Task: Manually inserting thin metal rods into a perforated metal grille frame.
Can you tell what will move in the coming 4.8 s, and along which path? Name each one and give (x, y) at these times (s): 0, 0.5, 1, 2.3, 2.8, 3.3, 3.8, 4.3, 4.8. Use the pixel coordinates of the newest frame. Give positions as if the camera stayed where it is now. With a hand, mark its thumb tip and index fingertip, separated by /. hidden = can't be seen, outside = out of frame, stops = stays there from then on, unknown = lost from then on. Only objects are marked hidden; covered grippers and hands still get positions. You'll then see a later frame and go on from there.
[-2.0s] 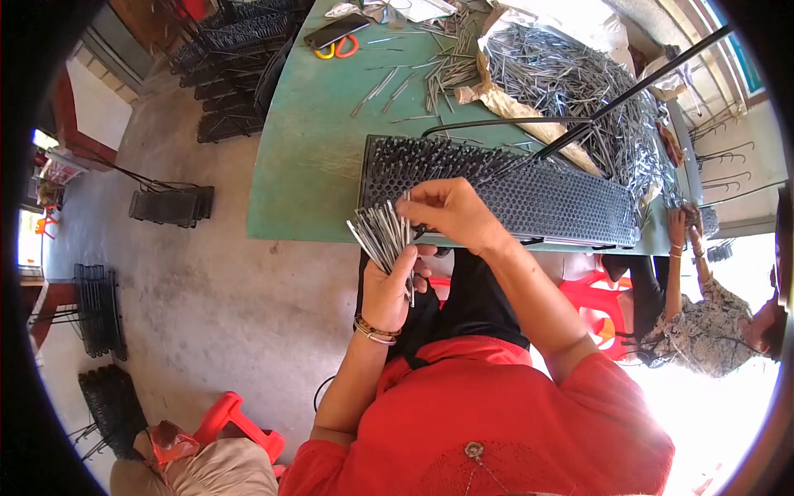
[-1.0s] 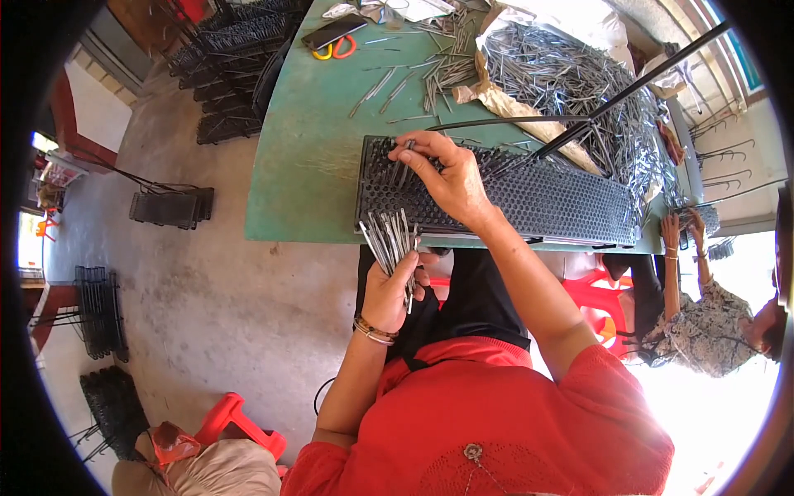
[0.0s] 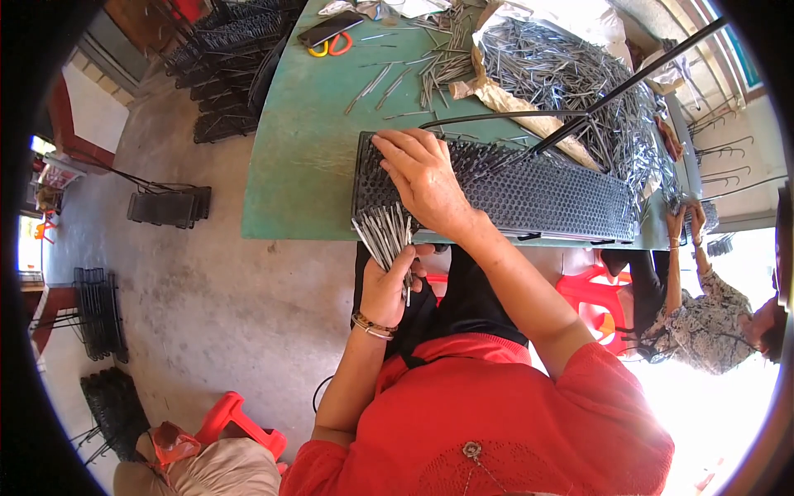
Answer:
right hand: (391, 165)/(383, 139) (395, 164)/(386, 147) (411, 208)/(416, 210) (431, 148)/(441, 140) (416, 163)/(423, 150) (408, 177)/(403, 161) (401, 176)/(398, 162) (398, 168)/(396, 158) (412, 174)/(408, 160)

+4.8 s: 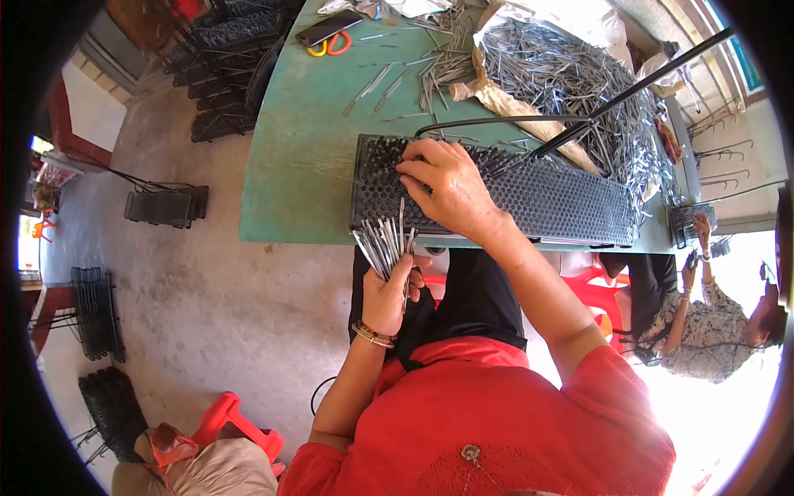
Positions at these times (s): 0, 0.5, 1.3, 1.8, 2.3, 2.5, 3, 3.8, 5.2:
bundle of thin metal rods: (386, 249) (401, 245) (402, 249) (401, 249) (401, 249) (401, 249) (401, 249) (403, 248) (406, 244)
few thin metal rods: hidden (428, 209) (440, 167) (436, 170) (437, 171) (439, 171) (436, 174) (437, 172) hidden
left hand: (407, 256)/(414, 249) (420, 253)/(430, 247) (424, 254)/(434, 251) (425, 256)/(432, 251) (424, 255)/(433, 254) (425, 257)/(432, 251) (426, 257)/(433, 251) (427, 256)/(433, 250) (427, 249)/(438, 246)
right hand: (412, 178)/(407, 164) (427, 206)/(428, 209) (453, 156)/(457, 148) (453, 155)/(452, 151) (455, 156)/(459, 148) (457, 157)/(459, 149) (453, 166)/(452, 159) (448, 162)/(448, 153) (443, 174)/(449, 151)

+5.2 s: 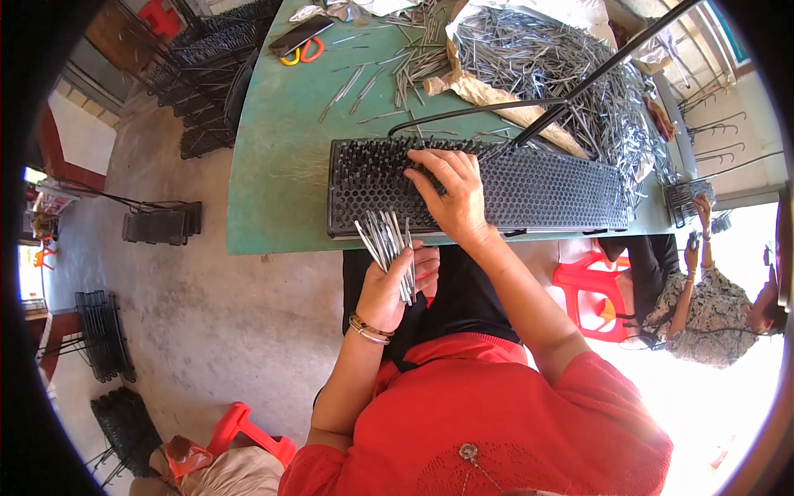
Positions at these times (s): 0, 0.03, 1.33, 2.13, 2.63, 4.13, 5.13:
bundle of thin metal rods: (387, 246) (387, 246) (351, 247) (358, 245) (351, 246) (359, 243) (365, 245)
left hand: (408, 250)/(420, 245) (407, 249)/(420, 245) (371, 250)/(384, 240) (378, 254)/(384, 241) (369, 252)/(381, 235) (375, 251)/(388, 241) (378, 253)/(388, 244)
right hand: (417, 172)/(420, 148) (416, 173)/(418, 150) (360, 156)/(363, 146) (343, 184)/(343, 170) (356, 215)/(362, 200) (361, 195)/(359, 180) (377, 179)/(375, 162)

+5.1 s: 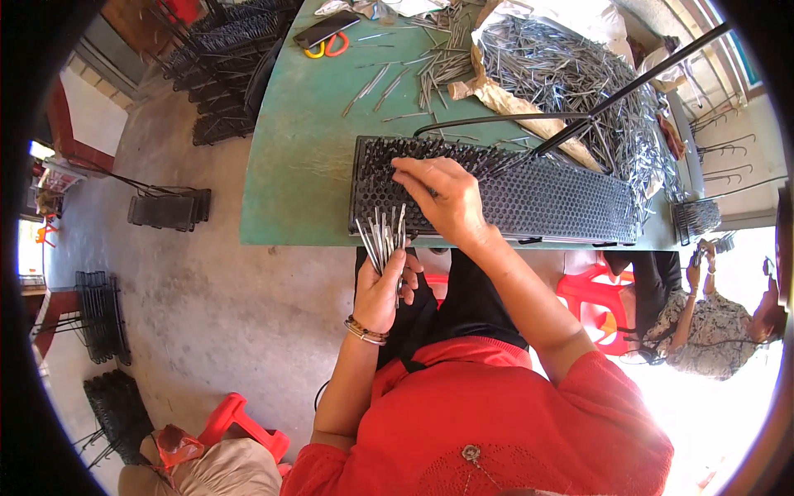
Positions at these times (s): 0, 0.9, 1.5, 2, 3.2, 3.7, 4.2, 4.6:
few thin metal rods: hidden (422, 203) (425, 180) hidden hidden hidden hidden hidden
few thin metal rods: hidden hidden hidden hidden (403, 208) (368, 190) hidden hidden
left hand: (398, 252)/(407, 244) (410, 250)/(424, 248) (407, 251)/(419, 246) (399, 247)/(411, 247) (383, 246)/(399, 245) (384, 248)/(397, 244) (386, 250)/(398, 245) (381, 245)/(395, 237)
right hand: (403, 179)/(403, 161) (429, 180)/(427, 177) (439, 169)/(442, 158) (425, 182)/(427, 167) (411, 185)/(412, 183) (376, 176)/(381, 165) (371, 189)/(374, 171) (388, 196)/(389, 181)

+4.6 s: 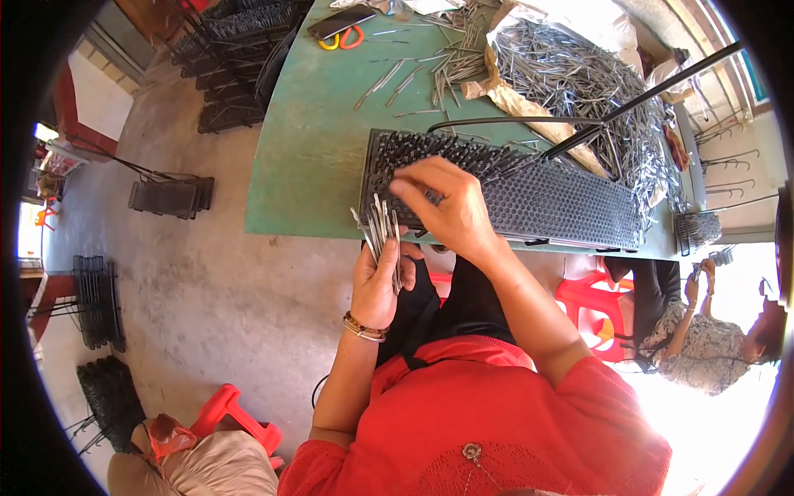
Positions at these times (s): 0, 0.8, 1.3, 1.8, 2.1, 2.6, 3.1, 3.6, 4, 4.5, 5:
bundle of thin metal rods: (381, 232) (380, 236) (381, 236) (380, 237) (383, 237) (383, 239) (394, 237) (398, 243) (396, 240) stops
left hand: (390, 239)/(404, 232) (392, 242)/(406, 237) (393, 245)/(408, 239) (392, 246)/(406, 240) (395, 246)/(408, 239) (395, 247)/(407, 241) (403, 245)/(416, 241) (402, 245)/(420, 242) (400, 246)/(416, 242) (403, 250)/(417, 244) (397, 247)/(413, 237)
right hand: (400, 190)/(402, 175) (428, 161)/(431, 149) (426, 165)/(426, 153) (431, 161)/(435, 146) (429, 167)/(433, 152) (425, 186)/(421, 168) (418, 172)/(417, 149) (406, 150)/(402, 141) (418, 158)/(419, 147) (417, 160)/(417, 147) (399, 183)/(396, 167)

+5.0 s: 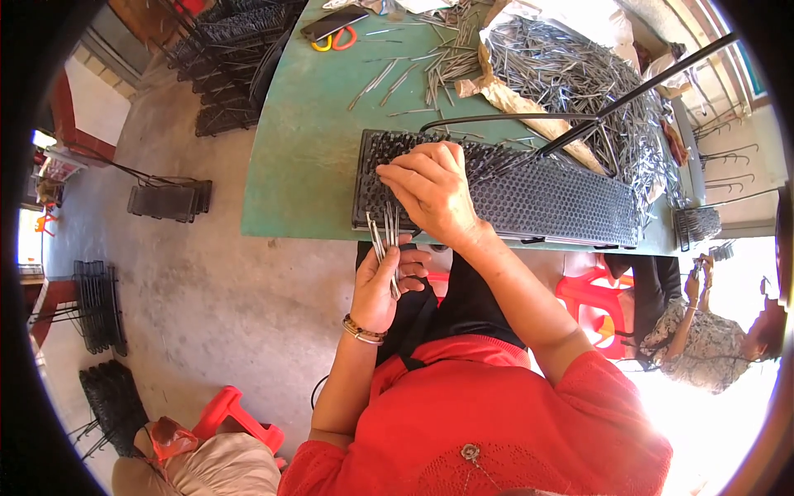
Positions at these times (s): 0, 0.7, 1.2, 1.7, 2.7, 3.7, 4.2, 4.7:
bundle of thin metal rods: (385, 241) (379, 244) (378, 247) (380, 246) (381, 260) (388, 251) (400, 253) (375, 242)
few thin metal rods: hidden hidden hidden hidden hidden hidden (412, 237) (405, 175)
left hand: (391, 247)/(407, 237) (385, 247)/(404, 237) (387, 252)/(404, 241) (388, 251)/(408, 240) (374, 247)/(404, 240) (384, 253)/(408, 251) (396, 257)/(397, 241) (380, 252)/(394, 248)
right hand: (391, 183)/(387, 168) (395, 211)/(400, 193) (389, 174)/(390, 153) (378, 176)/(375, 157) (371, 194)/(354, 173) (417, 298)/(393, 286) (413, 245)/(411, 240) (408, 177)/(407, 157)

